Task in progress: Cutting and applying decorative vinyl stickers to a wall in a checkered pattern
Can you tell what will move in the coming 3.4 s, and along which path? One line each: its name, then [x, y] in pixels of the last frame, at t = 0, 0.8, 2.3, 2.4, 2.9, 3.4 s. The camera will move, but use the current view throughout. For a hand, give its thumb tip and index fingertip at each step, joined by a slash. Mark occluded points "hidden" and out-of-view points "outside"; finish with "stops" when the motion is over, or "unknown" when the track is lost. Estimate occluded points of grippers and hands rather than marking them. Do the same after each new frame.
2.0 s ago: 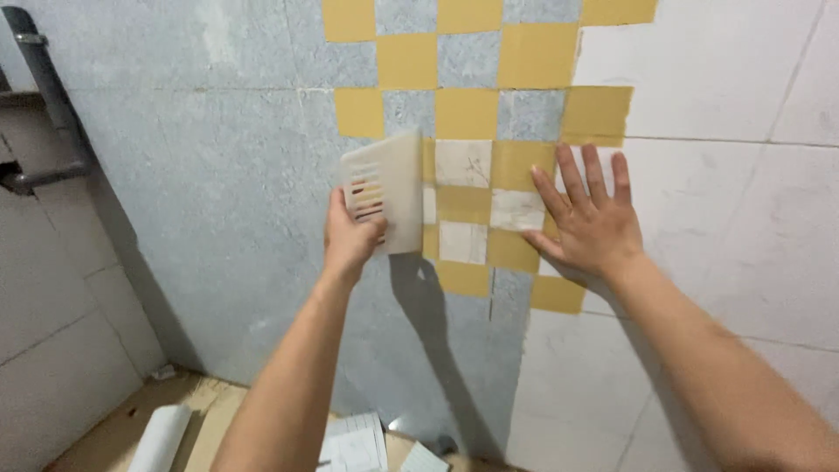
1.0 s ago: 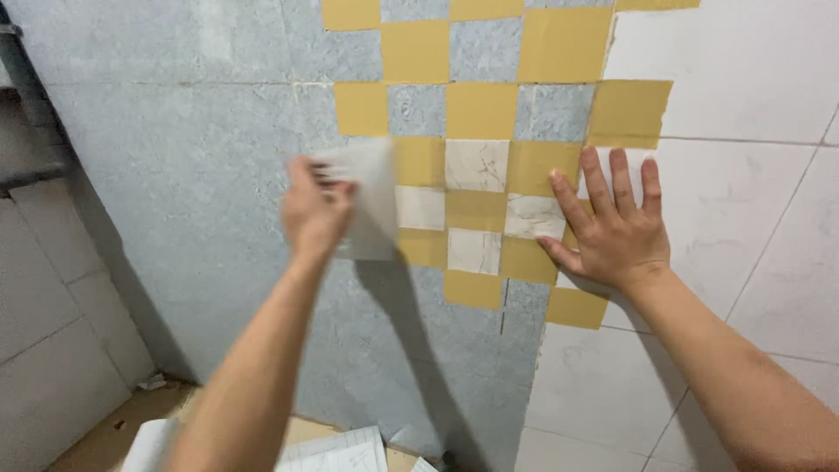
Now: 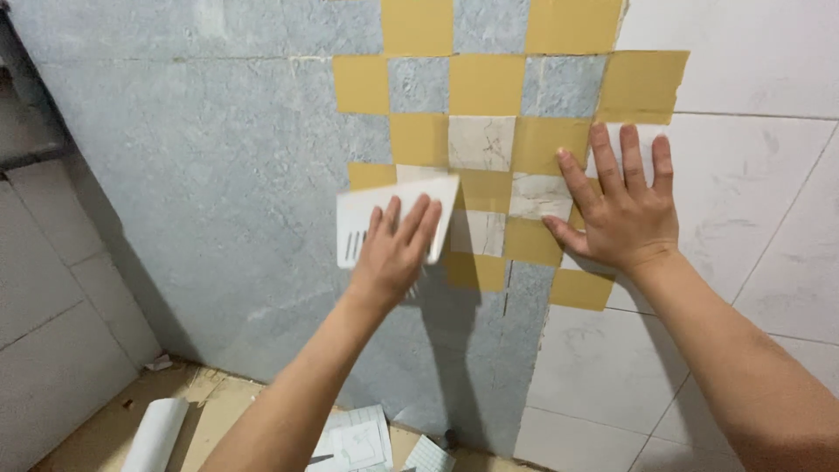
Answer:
white plastic scraper: [393, 223] [388, 209] [398, 227] [403, 236] [406, 248] [433, 259]
left hand: [412, 237]/[438, 198] [412, 225]/[438, 196] [430, 246]/[445, 215] [428, 251]/[443, 221] [433, 268]/[451, 239] [457, 277]/[477, 247]

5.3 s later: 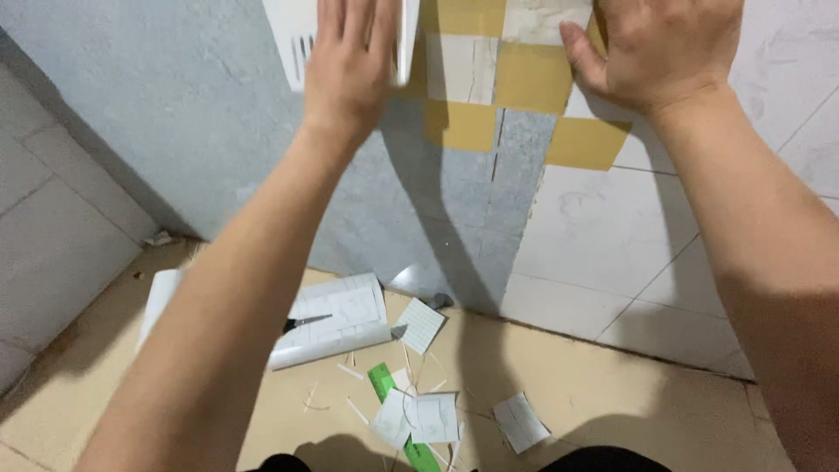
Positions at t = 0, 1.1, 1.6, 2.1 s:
white plastic scraper: [343, 26] [353, 43] [352, 28] [336, 425]
left hand: [390, 32]/outside [381, 78]/[405, 12] [382, 44]/outside [329, 391]/[342, 386]
right hand: [577, 0]/outside outside [578, 13]/outside [483, 325]/[485, 298]

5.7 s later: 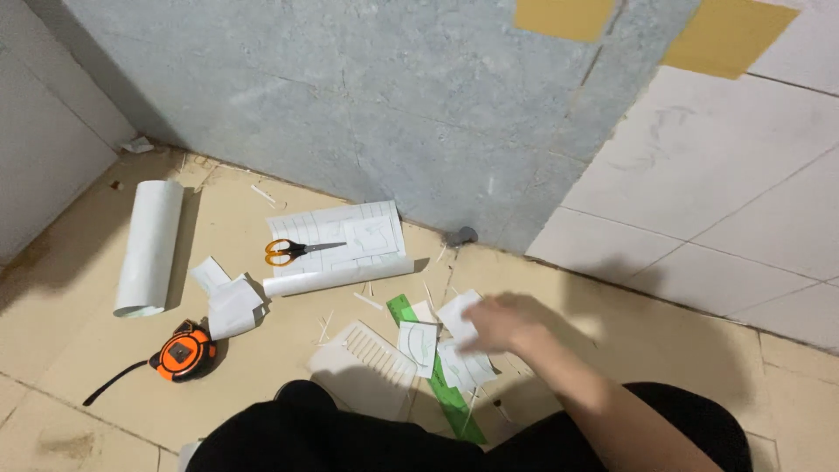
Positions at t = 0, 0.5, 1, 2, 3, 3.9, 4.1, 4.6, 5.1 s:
translucent sticker square with white backing: hidden hidden [421, 234] [459, 274] [477, 301] [468, 294] [478, 296] [468, 302] [468, 304]
white gridded paper square: [460, 313] [478, 313] [498, 312] stops
right hand: [459, 347]/[467, 325] [382, 258]/[375, 232] [455, 235]/[446, 230] [497, 248]/[474, 239] [485, 273]/[480, 269] [460, 258]/[471, 252] [462, 263]/[468, 251] [471, 268]/[474, 245] [472, 270]/[475, 248]

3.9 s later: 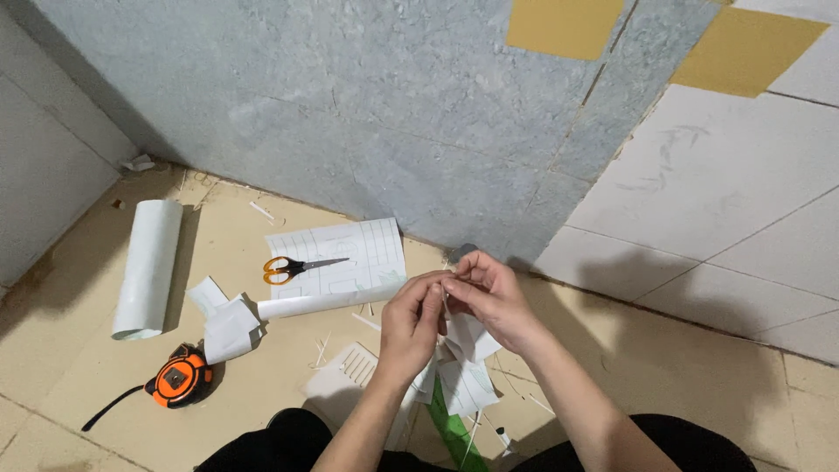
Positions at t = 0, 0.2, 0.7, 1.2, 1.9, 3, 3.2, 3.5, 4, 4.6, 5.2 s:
translucent sticker square with white backing: [448, 321] [460, 322] [449, 328] [449, 330] [453, 334] [457, 338] [459, 340] [457, 336] [464, 336] [503, 420] [479, 335]
left hand: [433, 286]/[454, 282] [438, 287]/[447, 282] [444, 296]/[445, 287] [444, 301]/[445, 292] [448, 301]/[452, 305] [450, 306]/[453, 312] [451, 307]/[452, 312] [450, 306]/[448, 308] [469, 341]/[468, 335] [492, 394]/[488, 397] [457, 328]/[457, 326]
right hand: [441, 283]/[453, 275] [444, 286]/[450, 273] [453, 291]/[458, 265] [454, 293]/[459, 269] [460, 297]/[461, 266] [459, 301]/[459, 273] [457, 302]/[457, 273] [453, 302]/[452, 265] [482, 335]/[465, 290] [518, 395]/[506, 318] [481, 333]/[475, 280]

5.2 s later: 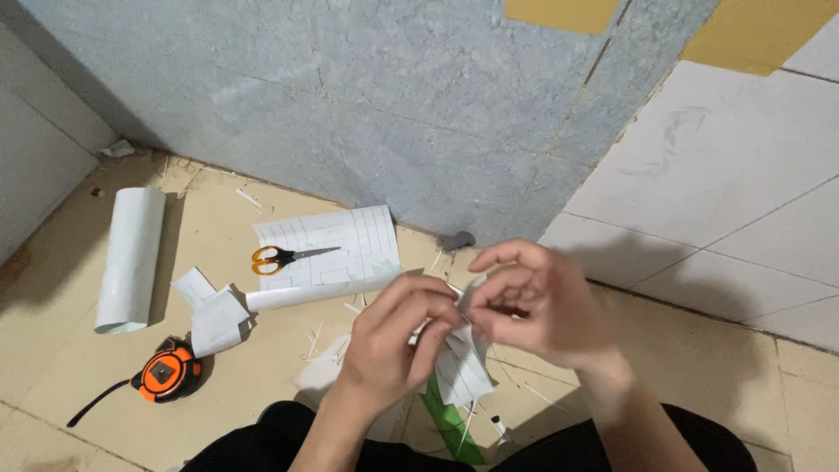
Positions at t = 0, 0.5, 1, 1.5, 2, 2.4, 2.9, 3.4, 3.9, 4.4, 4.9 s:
translucent sticker square with white backing: [475, 328] [459, 322] [445, 313] [441, 302] [452, 292] [450, 297] [450, 298] [440, 297] [436, 305] [434, 302] [434, 285]
left hand: [452, 320]/[453, 319] [437, 296]/[431, 294] [429, 284]/[427, 289] [422, 274]/[422, 278] [440, 294]/[424, 273] [437, 289]/[427, 287] [433, 295]/[421, 291] [425, 297]/[424, 274] [439, 296]/[428, 292] [435, 284]/[419, 283] [424, 280]/[415, 270]
right hand: [476, 325]/[471, 271] [445, 294]/[429, 273] [440, 291]/[432, 274] [440, 286]/[443, 275] [440, 286]/[446, 274] [436, 281]/[437, 261] [440, 288]/[435, 266] [436, 284]/[432, 261] [443, 275]/[431, 266] [430, 303]/[429, 271] [426, 288]/[440, 256]

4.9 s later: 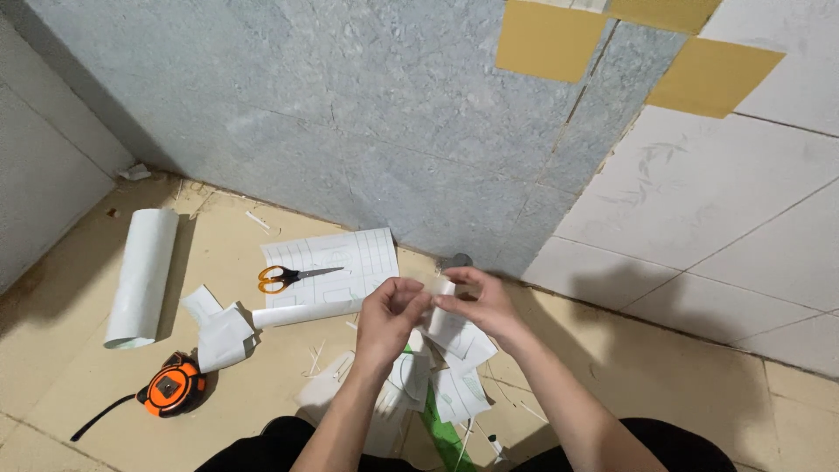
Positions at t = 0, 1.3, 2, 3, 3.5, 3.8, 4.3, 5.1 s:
translucent sticker square with white backing: [439, 304] [432, 300] [428, 292] [538, 105] [577, 8] [573, 6] outside outside
left hand: [429, 299]/[421, 289] [418, 301]/[415, 295] [414, 296]/[407, 284] [528, 92]/[490, 50] outside outside [555, 16]/[485, 8] [479, 140]/[459, 103]
right hand: [432, 306]/[445, 276] [437, 307]/[435, 297] [529, 124]/[547, 47] [607, 4]/outside outside [617, 7]/outside [601, 32]/outside [598, 30]/outside

